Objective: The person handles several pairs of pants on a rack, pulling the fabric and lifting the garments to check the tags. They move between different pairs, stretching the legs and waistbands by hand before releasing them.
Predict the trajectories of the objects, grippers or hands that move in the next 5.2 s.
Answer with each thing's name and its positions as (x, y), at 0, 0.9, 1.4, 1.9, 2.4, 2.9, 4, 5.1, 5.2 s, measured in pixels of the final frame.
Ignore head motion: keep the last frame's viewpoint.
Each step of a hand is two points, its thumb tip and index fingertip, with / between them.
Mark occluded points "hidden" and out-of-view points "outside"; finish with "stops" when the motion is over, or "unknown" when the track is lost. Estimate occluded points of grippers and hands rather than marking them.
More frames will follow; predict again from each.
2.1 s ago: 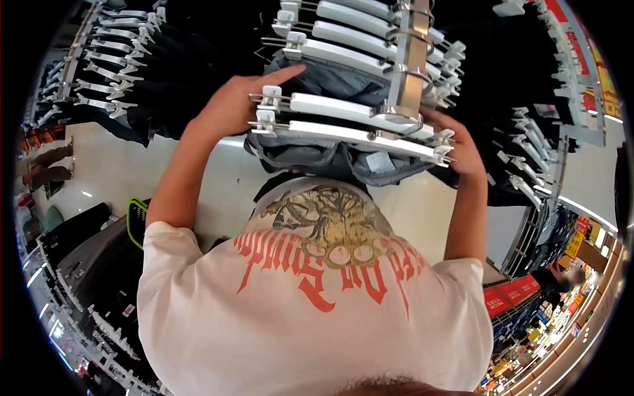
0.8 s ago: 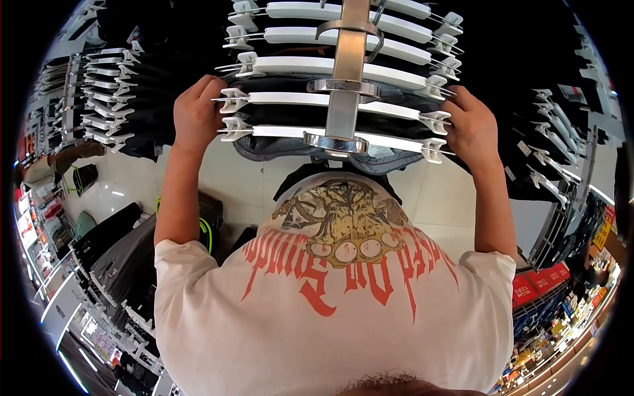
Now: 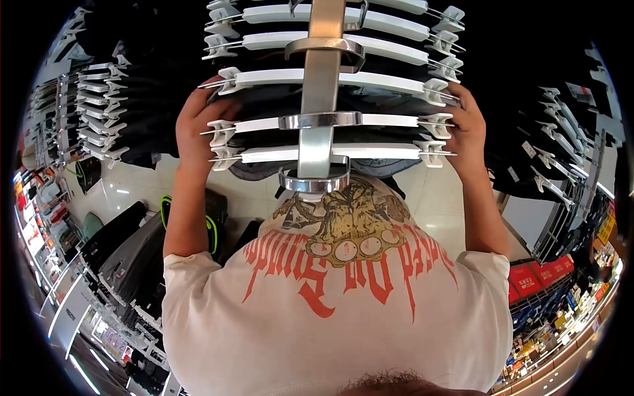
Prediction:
gray pants on clip hanger: (287, 99) (294, 94) (299, 80) hidden hidden hidden hidden hidden hidden
black drawstring pants on clip hanger: (515, 173) (515, 173) (515, 173) (515, 173) (515, 173) (515, 173) (528, 188) stops
left hand: (232, 109)/(230, 100) (221, 100)/(213, 93) (219, 106)/(216, 97) (232, 137)/(220, 123) (273, 216)/(269, 217) (329, 191)/(326, 186) (529, 204)/(541, 186) (532, 214)/(529, 214) (532, 213)/(528, 213)
right hand: (440, 119)/(433, 107) (449, 103)/(458, 106) (447, 108)/(458, 109) (410, 175)/(431, 161) (395, 228)/(402, 223) (398, 228)/(399, 220) (486, 220)/(480, 222) (523, 219)/(522, 208) (521, 217)/(520, 208)

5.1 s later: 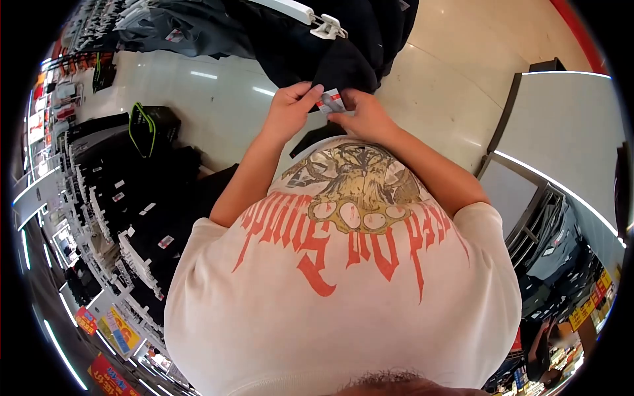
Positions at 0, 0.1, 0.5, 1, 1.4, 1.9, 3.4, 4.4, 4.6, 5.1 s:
black drawstring pants on clip hanger: (312, 54) (313, 52) (317, 46) (322, 48) (302, 46) (311, 50) (294, 70) (305, 71) stops
left hand: (320, 87)/(323, 95) (318, 86)/(323, 93) (327, 89)/(328, 88) (343, 95)/(336, 83) (340, 91)/(331, 69) (345, 79)/(333, 71) (312, 96)/(312, 93) (327, 103)/(316, 99) (322, 102)/(309, 95) (340, 116)/(322, 118)
right hand: (329, 116)/(338, 104) (331, 115)/(338, 106) (346, 100)/(348, 94) (350, 102)/(350, 94) (349, 102)/(349, 89) (351, 79)/(350, 66) (338, 92)/(334, 85) (339, 103)/(340, 102) stops

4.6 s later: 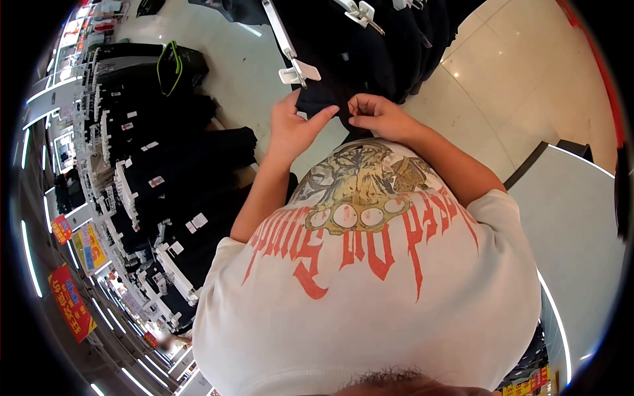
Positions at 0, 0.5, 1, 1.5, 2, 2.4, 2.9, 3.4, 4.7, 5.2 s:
black drawstring pants on clip hanger: (317, 87) (321, 84) (323, 93) (324, 90) (290, 90) (290, 90) (276, 78) (282, 75) stops
black pants on clip hanger: (359, 54) (359, 54) (359, 54) (359, 54) (348, 55) (338, 65) (351, 60) (356, 60) (363, 62) (360, 64)
left hand: (335, 110)/(325, 99) (348, 128)/(331, 124) (349, 120)/(337, 126) (349, 120)/(337, 128) (347, 114)/(335, 121) (374, 123)/(375, 117) (339, 81)/(317, 55) (344, 80)/(344, 74) (349, 93)/(346, 80) (346, 93)/(342, 81)
right hand: (350, 120)/(350, 116) (351, 118)/(353, 114) (358, 109)/(355, 105) (355, 110)/(355, 105) (360, 53)/(368, 43) (350, 68)/(349, 65) (374, 52)/(372, 45) (381, 49)/(382, 41) (369, 99)/(370, 89) (374, 101)/(375, 99)

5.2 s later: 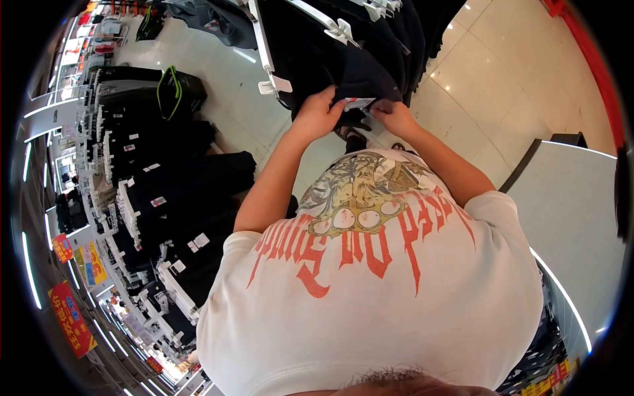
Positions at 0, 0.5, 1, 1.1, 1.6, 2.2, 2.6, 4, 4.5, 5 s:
black pants on clip hanger: (357, 74) (345, 83) (342, 86) (343, 86) (341, 86) stops
left hand: (346, 101)/(341, 91) (338, 113)/(332, 99) (354, 124)/(349, 113) (355, 123)/(349, 113) (353, 119)/(347, 114) (356, 116)/(353, 111) (356, 116)/(354, 111) (350, 118)/(347, 114) stops
right hand: (372, 110)/(373, 108) (373, 107)/(376, 102) (365, 119)/(367, 114) (365, 119)/(367, 113) (364, 120)/(366, 116) (368, 111)/(367, 102) (367, 103)/(364, 104) (364, 108)/(361, 109) (364, 107)/(361, 105) (365, 97)/(365, 102)

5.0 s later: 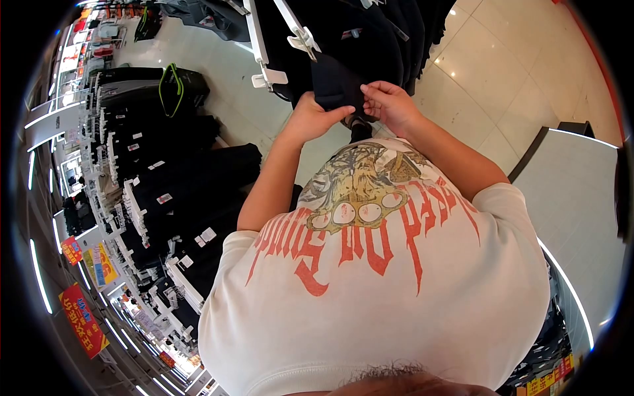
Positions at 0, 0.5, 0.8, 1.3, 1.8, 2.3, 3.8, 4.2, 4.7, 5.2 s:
black drawstring pants on clip hanger: (280, 71) (280, 71) (280, 71) (280, 71) (280, 71) (280, 71) (280, 71) (280, 71) (264, 45) (257, 50)
black pants on clip hanger: (334, 79) (335, 79) (335, 78) (332, 80) (333, 79) (337, 78) (328, 9) stops
left hand: (351, 110)/(349, 104) (352, 109)/(349, 105) (351, 109)/(346, 104) (348, 109)/(346, 102) (350, 110)/(348, 103) (355, 109)/(351, 103) (289, 90)/(289, 81) (274, 64)/(275, 54) (235, 28)/(240, 20) (230, 26)/(224, 21)
right hand: (364, 87)/(365, 91) (361, 89)/(364, 89) (364, 88)/(366, 87) (366, 92)/(360, 87) (365, 96)/(363, 91) (363, 86)/(361, 87) (351, 84)/(354, 75) (315, 86)/(318, 57) (359, 91)/(364, 85) (383, 79)/(390, 74)

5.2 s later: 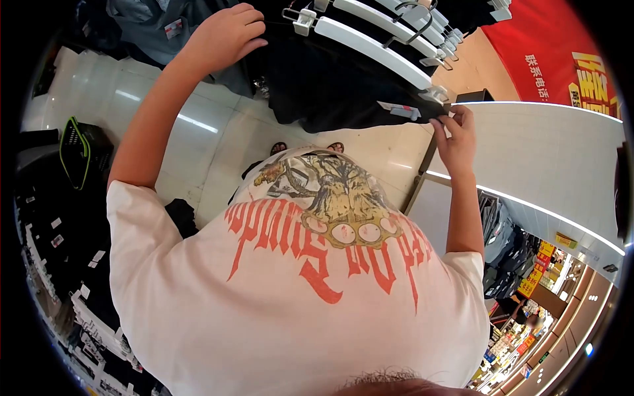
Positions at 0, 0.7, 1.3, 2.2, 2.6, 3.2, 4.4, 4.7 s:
black drawstring pants on clip hanger: (342, 84) (341, 88) (329, 85) (327, 88) (323, 84) (320, 80) (324, 86) (328, 85)
left hand: (262, 40)/(257, 31) (264, 46)/(255, 39) (270, 61)/(261, 56) (301, 120)/(302, 120) (298, 118)/(300, 117) (276, 100)/(279, 100) (269, 126)/(268, 128) (276, 107)/(261, 90)
right hand: (434, 121)/(441, 118) (428, 118)/(435, 115) (299, 128)/(306, 101) (302, 140)/(298, 136) (313, 114)/(314, 106) (321, 100)/(323, 96) (352, 123)/(354, 113) (360, 132)/(355, 123)

